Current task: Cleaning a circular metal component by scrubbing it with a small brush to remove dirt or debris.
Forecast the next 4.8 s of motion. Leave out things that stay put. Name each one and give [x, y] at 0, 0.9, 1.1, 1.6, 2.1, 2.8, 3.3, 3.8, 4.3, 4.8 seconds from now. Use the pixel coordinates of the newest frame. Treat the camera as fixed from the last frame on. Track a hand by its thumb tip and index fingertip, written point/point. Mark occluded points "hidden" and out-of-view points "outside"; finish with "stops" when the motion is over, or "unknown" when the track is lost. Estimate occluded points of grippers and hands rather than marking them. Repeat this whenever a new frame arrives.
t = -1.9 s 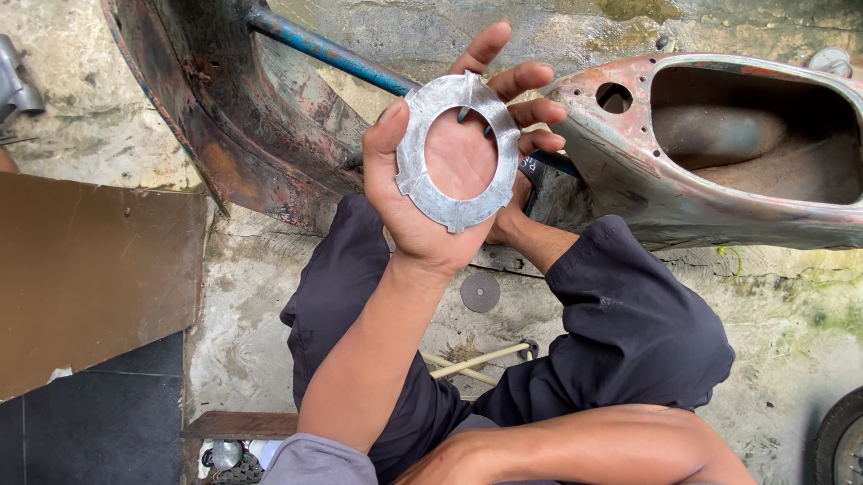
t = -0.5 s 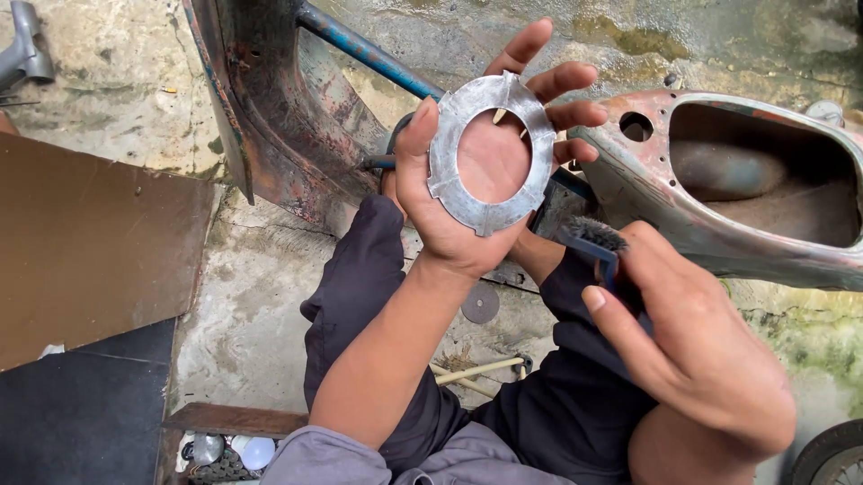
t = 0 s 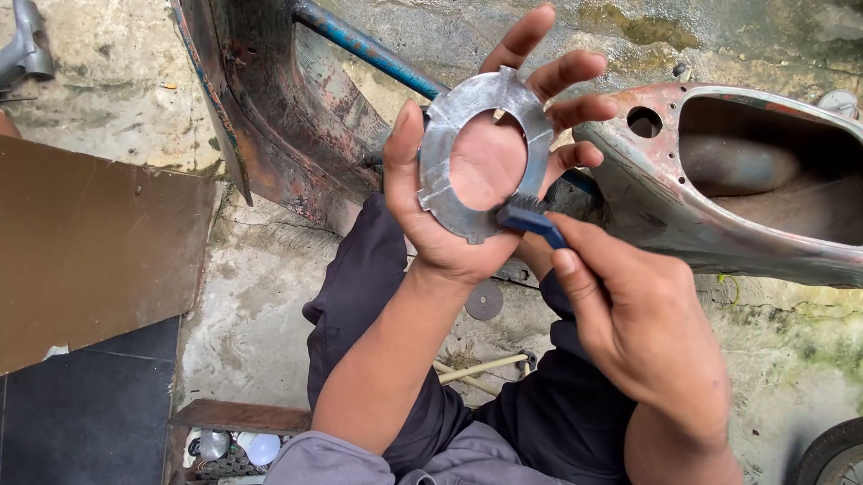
silver metal clutch plate ring: [485, 156] [500, 165] [497, 171] [505, 173] [500, 170] [500, 172] [498, 168] [497, 165] [509, 165] [505, 167]
small blue-handled brush: [539, 226] [559, 214] [521, 265] [568, 212] [531, 256] [533, 256] [555, 225] [577, 211] [574, 210] [568, 216]
left hand: [408, 111]/[542, 17] [448, 144]/[558, 32] [446, 151]/[559, 40] [462, 161]/[578, 44] [461, 156]/[569, 45] [469, 157]/[572, 50] [463, 152]/[555, 46] [459, 125]/[544, 49] [479, 125]/[554, 54] [478, 127]/[554, 56]
right hand: [563, 263]/[544, 227] [574, 245]/[571, 281] [553, 275]/[536, 285] [580, 243]/[583, 282] [556, 268]/[548, 300] [557, 268]/[547, 294] [570, 252]/[579, 288] [590, 233]/[595, 232] [574, 229]/[571, 190] [568, 233]/[565, 210]

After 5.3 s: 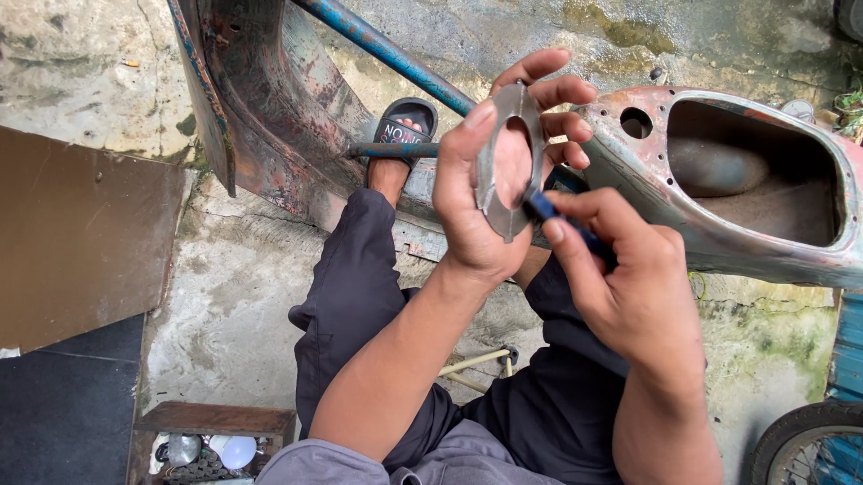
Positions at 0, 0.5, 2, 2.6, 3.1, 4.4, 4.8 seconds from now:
silver metal clutch plate ring: [510, 162] [513, 163] [515, 166] [508, 165] [507, 170] [508, 176] [533, 187]
small blue-handled brush: [556, 218] [574, 197] [561, 214] [552, 222] [563, 207] [564, 247] [564, 247]
left hand: [484, 112]/[560, 53] [480, 116]/[559, 61] [488, 119]/[557, 67] [481, 121]/[544, 61] [479, 144]/[527, 70] [508, 166]/[537, 75] [528, 119]/[573, 92]
right hand: [559, 227]/[558, 206] [570, 215]/[571, 196] [564, 229]/[564, 207] [557, 235]/[555, 213] [561, 232]/[559, 208] [568, 264]/[560, 244] [568, 263]/[558, 249]

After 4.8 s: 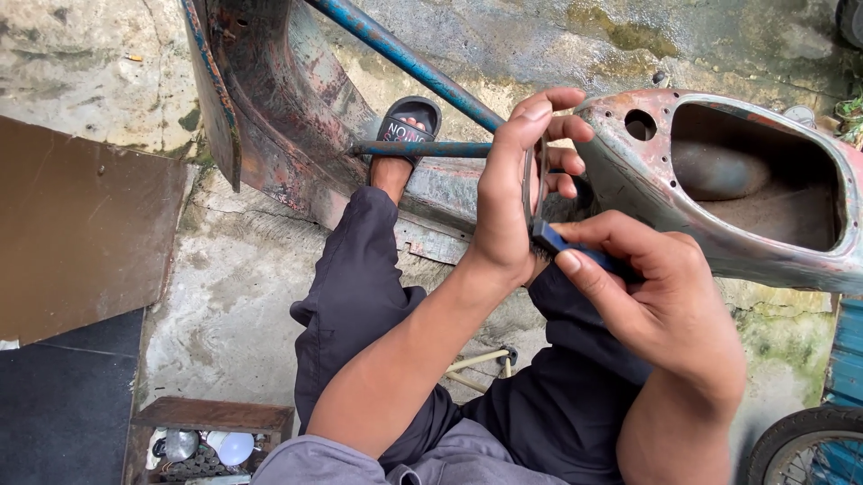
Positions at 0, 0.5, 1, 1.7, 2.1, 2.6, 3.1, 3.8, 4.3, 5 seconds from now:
silver metal clutch plate ring: [535, 186] [563, 215] [564, 206] [567, 218] [558, 213] [560, 220] [565, 219] [480, 385] outside outside
small blue-handled brush: [566, 247] [587, 214] [587, 213] [589, 208] [565, 229] [601, 199] [574, 235] [488, 402] outside outside
left hand: [531, 117]/[576, 91] [565, 138]/[619, 129] [546, 123]/[625, 144] [573, 139]/[648, 168] [561, 136]/[638, 163] [568, 140]/[645, 164] [574, 146]/[654, 171] [487, 333]/[538, 361] [468, 466]/outside [462, 459]/[511, 469]
right hand: [570, 262]/[560, 248] [579, 236]/[583, 209] [586, 232]/[586, 203] [588, 224]/[592, 194] [566, 238]/[567, 208] [591, 216]/[595, 189] [573, 246]/[576, 211] [484, 401]/[478, 384] outside outside

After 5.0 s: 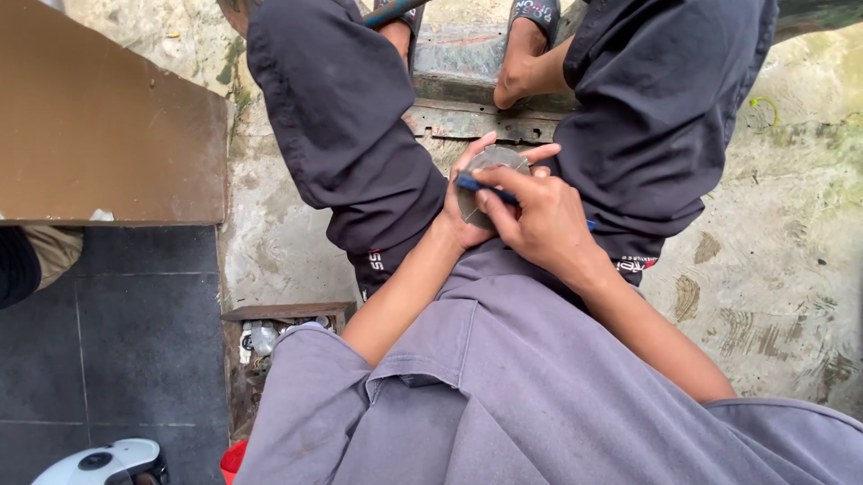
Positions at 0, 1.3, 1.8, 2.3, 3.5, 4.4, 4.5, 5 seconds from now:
silver metal clutch plate ring: [491, 185] [504, 165] [506, 164] [506, 163] [504, 152] [515, 146] [513, 148] [501, 157]
small blue-handled brush: [491, 190] [502, 182] [506, 176] [544, 128] [518, 153] [514, 162] [529, 151] [499, 173]
left hand: [489, 134]/[549, 147] [510, 106]/[566, 126] [516, 103]/[555, 133] [504, 90]/[551, 123] [451, 94]/[538, 85] [498, 105]/[548, 87] [496, 111]/[544, 86] [475, 124]/[536, 103]
right hand: [489, 194]/[481, 178] [499, 189]/[492, 173] [504, 180]/[493, 163] [524, 148]/[537, 111] [525, 155]/[513, 131] [513, 167]/[508, 151] [522, 160]/[515, 144] [496, 179]/[493, 166]

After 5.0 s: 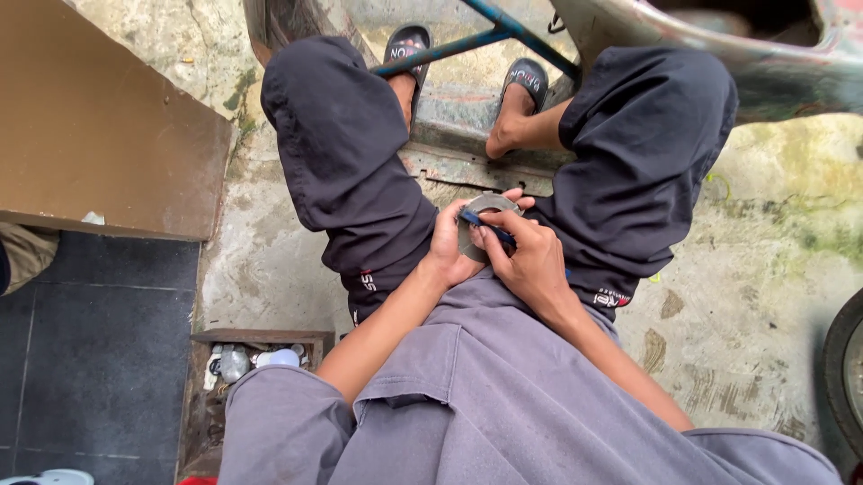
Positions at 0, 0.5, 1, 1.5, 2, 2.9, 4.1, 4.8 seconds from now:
silver metal clutch plate ring: [489, 228] [487, 222] [484, 224] [475, 224] [471, 224] [476, 227] [477, 215] [489, 202]
small blue-handled brush: [488, 228] [484, 225] [491, 222] [493, 211] [492, 207] [479, 227] [496, 199] [508, 184]
left hand: [468, 199]/[516, 188] [468, 194]/[514, 185] [469, 197]/[511, 187] [459, 195]/[489, 192] [453, 196]/[477, 198] [465, 188]/[497, 196] [468, 186]/[505, 179] [476, 174]/[510, 165]
right hand: [486, 232]/[482, 221] [483, 231]/[481, 218] [490, 225]/[488, 214] [489, 221]/[486, 207] [487, 222]/[485, 210] [482, 234]/[479, 221] [490, 206]/[488, 194] [503, 190]/[501, 180]

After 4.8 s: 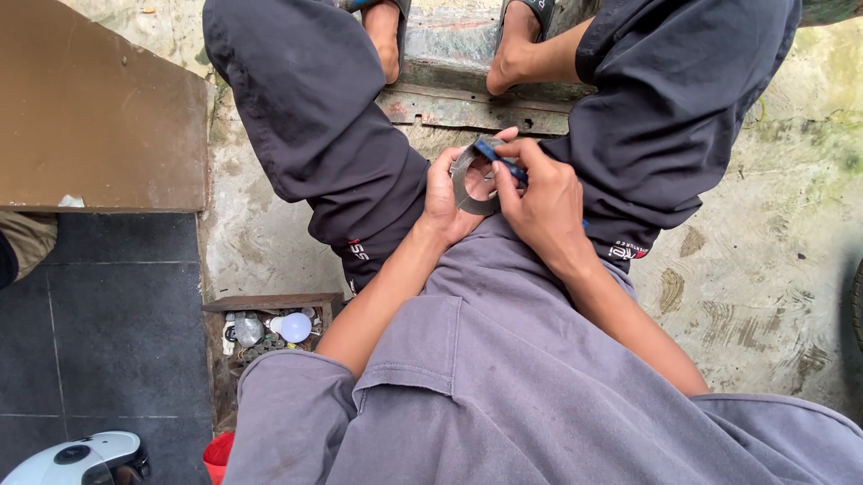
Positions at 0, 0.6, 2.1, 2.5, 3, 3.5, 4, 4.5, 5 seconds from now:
silver metal clutch plate ring: [481, 178] [478, 176] [479, 161] [478, 162] [483, 161] [481, 159] [480, 158] [485, 161] [480, 154]
small blue-handled brush: [502, 162] [496, 160] [490, 151] [489, 151] [496, 147] [497, 145] [489, 153] [508, 137] [482, 154]
left hand: [462, 145]/[504, 127] [462, 145]/[493, 132] [462, 126]/[502, 108] [463, 133]/[490, 126] [470, 121]/[494, 122] [460, 125]/[499, 112] [461, 124]/[503, 107] [469, 125]/[500, 121] [467, 117]/[505, 103]
right hand: [496, 169]/[492, 157] [492, 171]/[489, 156] [489, 154]/[484, 141] [487, 157]/[485, 143] [493, 151]/[488, 138] [493, 153]/[490, 138] [486, 160]/[484, 146] [502, 144]/[498, 131] [480, 160]/[478, 145]

